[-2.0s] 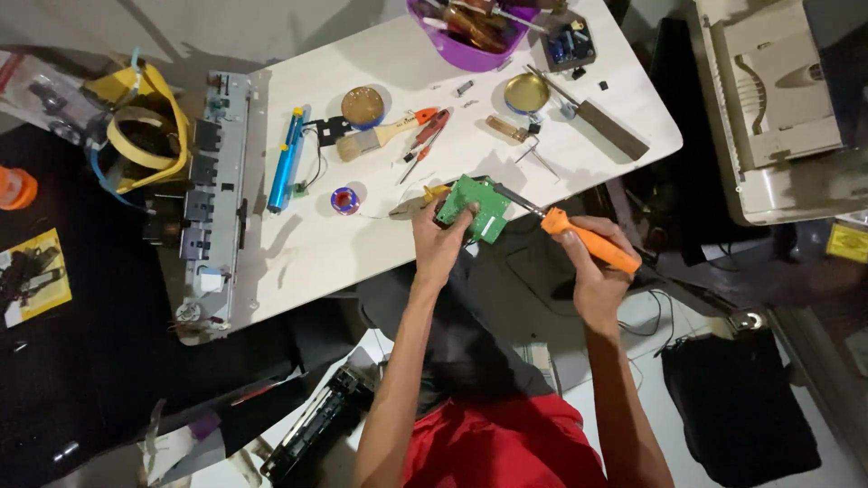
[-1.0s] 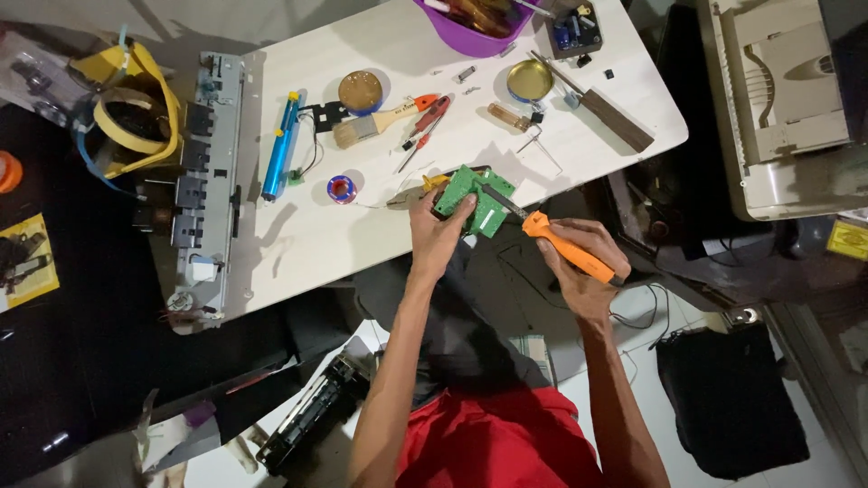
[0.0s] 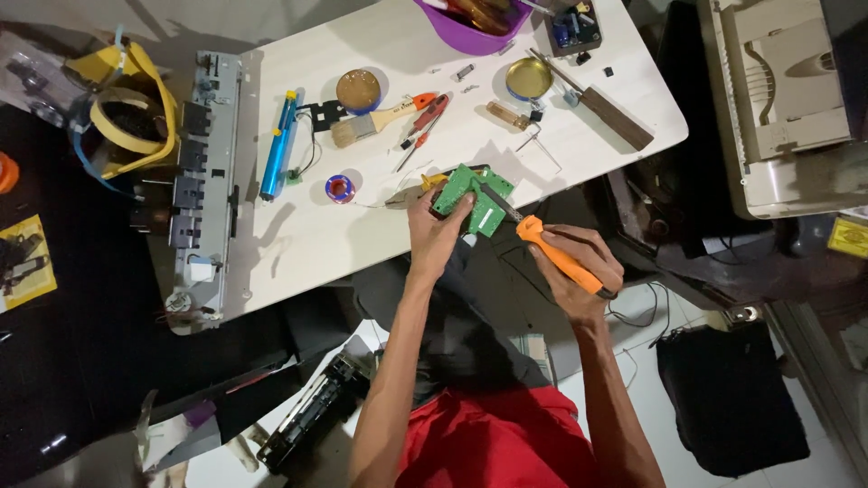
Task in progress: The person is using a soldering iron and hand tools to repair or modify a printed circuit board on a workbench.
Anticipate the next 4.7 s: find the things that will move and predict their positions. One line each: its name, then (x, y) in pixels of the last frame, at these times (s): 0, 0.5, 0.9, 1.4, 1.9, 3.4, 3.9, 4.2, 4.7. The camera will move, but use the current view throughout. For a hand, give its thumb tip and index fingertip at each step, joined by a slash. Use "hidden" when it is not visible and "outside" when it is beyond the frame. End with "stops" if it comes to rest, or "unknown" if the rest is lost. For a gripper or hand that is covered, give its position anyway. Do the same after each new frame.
green circuit board: (475, 199) (473, 199) (474, 198) (471, 198) (473, 198) (469, 199) (471, 196) (479, 195) (516, 196)
orange-handled soldering iron: (538, 236) (530, 242) (528, 242) (532, 243) (528, 242) (521, 244) (524, 241) (570, 225) (578, 176)
left hand: (472, 192)/(464, 183) (473, 191)/(467, 185) (475, 190)/(465, 182) (474, 191)/(466, 186) (474, 189)/(464, 183) (474, 188)/(464, 182) (474, 187)/(461, 179) (482, 187)/(464, 180) (485, 179)/(490, 180)
right hand: (532, 242)/(544, 235) (525, 246)/(531, 247) (532, 258)/(526, 253) (530, 250)/(534, 245) (525, 251)/(531, 247) (526, 252)/(521, 255) (522, 254)/(523, 250) (562, 229)/(578, 221) (558, 185)/(578, 181)

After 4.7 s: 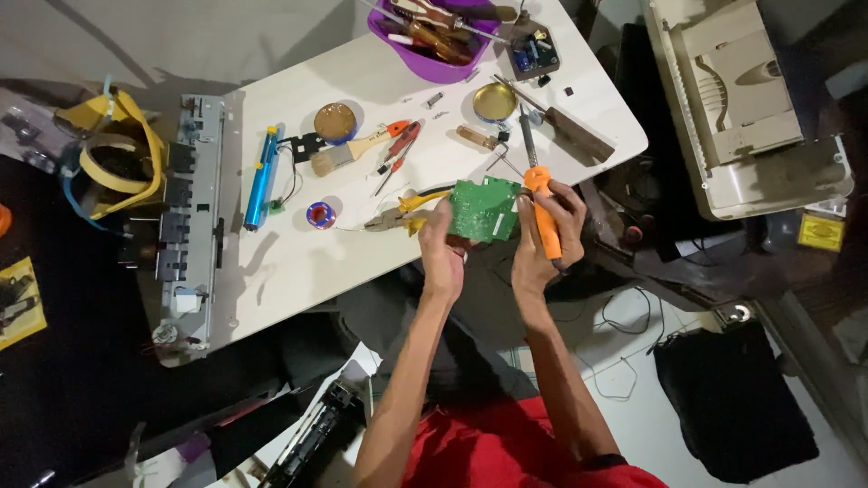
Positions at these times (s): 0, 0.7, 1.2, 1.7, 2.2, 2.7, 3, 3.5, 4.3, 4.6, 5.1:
green circuit board: (483, 210) (471, 209) (463, 200) stops
orange-handled soldering iron: (538, 188) (523, 189) (530, 231) (514, 243) (510, 241) (508, 241) (503, 244) (503, 245) (507, 244) (500, 246) (509, 237)
left hand: (452, 196)/(458, 197) (433, 187)/(459, 192) (425, 180)/(447, 182) (417, 174)/(454, 182) stops
right hand: (522, 197)/(539, 193) (506, 195)/(518, 193) (523, 232)/(541, 223) (502, 253)/(519, 245) (500, 250)/(515, 242) (500, 250)/(513, 243) (497, 257)/(503, 254) (497, 257)/(499, 258) (498, 254)/(503, 251) (496, 258)/(496, 259) (521, 259)/(507, 253)

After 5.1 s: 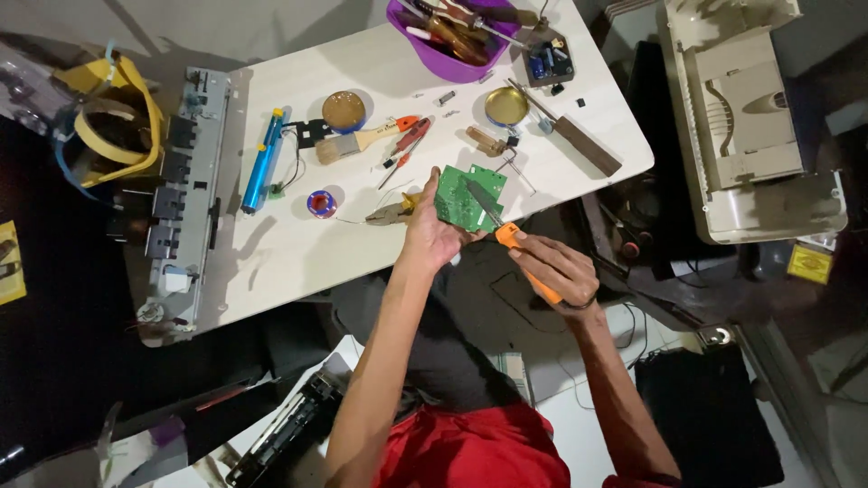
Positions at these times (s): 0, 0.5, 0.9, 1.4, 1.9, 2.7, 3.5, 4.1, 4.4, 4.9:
green circuit board: (468, 198) (469, 199) (469, 198) (472, 204) (485, 213) (479, 216) (465, 200) stops
orange-handled soldering iron: (514, 243) (518, 241) (532, 238) (556, 213) (535, 161) (527, 162) (569, 200) (562, 204) stops
left hand: (430, 171)/(459, 183) (435, 169)/(461, 182) (436, 171)/(460, 183) (444, 180)/(466, 178) (462, 189)/(481, 188) (461, 196)/(478, 195) (450, 179)/(475, 180) (457, 181)/(479, 181) stops
right hand: (524, 266)/(511, 258) (525, 253)/(512, 254) (527, 251)/(533, 234) (546, 218)/(566, 205) (524, 171)/(547, 160) (520, 170)/(543, 158) (573, 197)/(587, 192) (563, 200)/(574, 198) stops

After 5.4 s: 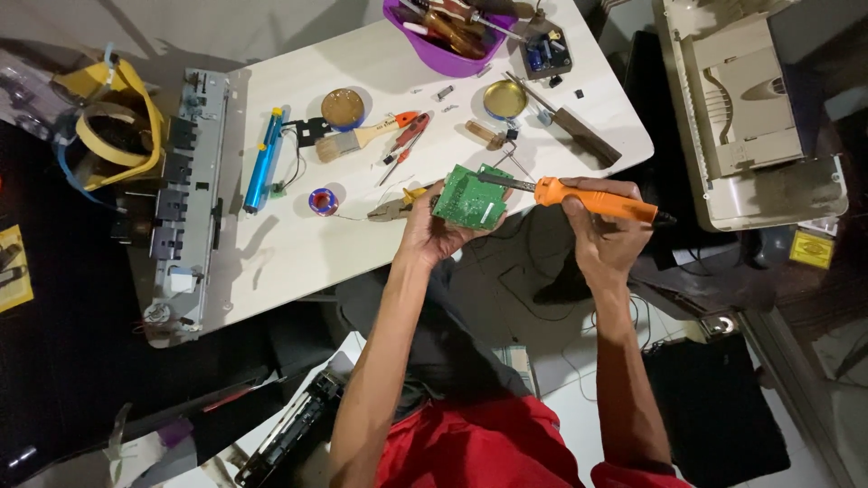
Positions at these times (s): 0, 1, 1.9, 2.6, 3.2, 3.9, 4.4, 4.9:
orange-handled soldering iron: (563, 194) (560, 193) (513, 242) stops
right hand: (562, 190)/(576, 188) (557, 193)/(574, 188) (515, 261)/(510, 264) (511, 261)/(506, 263) stops

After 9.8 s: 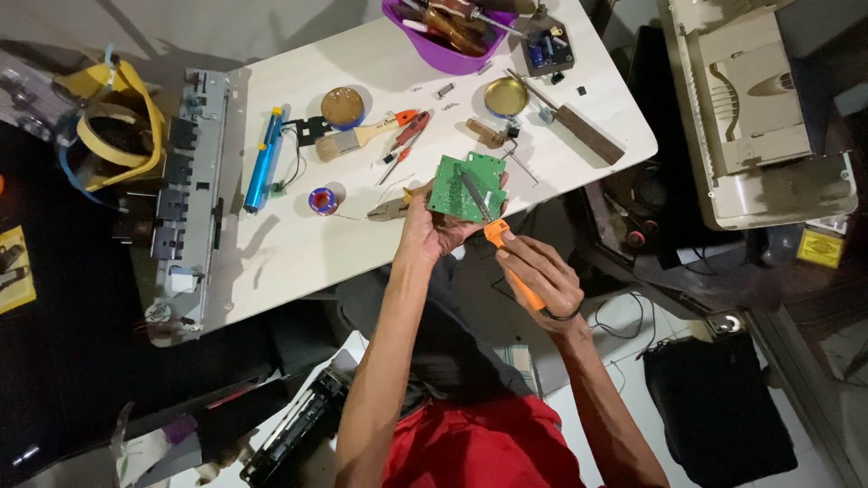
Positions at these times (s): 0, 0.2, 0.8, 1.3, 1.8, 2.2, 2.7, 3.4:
orange-handled soldering iron: (502, 240) (502, 240) (503, 242) (508, 235) (521, 236) (746, 271) (674, 282) (626, 237)
left hand: (457, 164)/(476, 167) (457, 164)/(476, 168) (457, 167)/(473, 171) (456, 174)/(473, 176) (458, 169)/(477, 170) (440, 189)/(473, 176) (462, 171)/(487, 166) (450, 178)/(483, 168)
right hand: (503, 257)/(496, 260) (503, 257)/(497, 259) (500, 258)/(498, 260) (503, 250)/(504, 249) (511, 250)/(517, 247) (772, 290)/(778, 282) (737, 301)/(733, 299) (652, 243)/(643, 239)

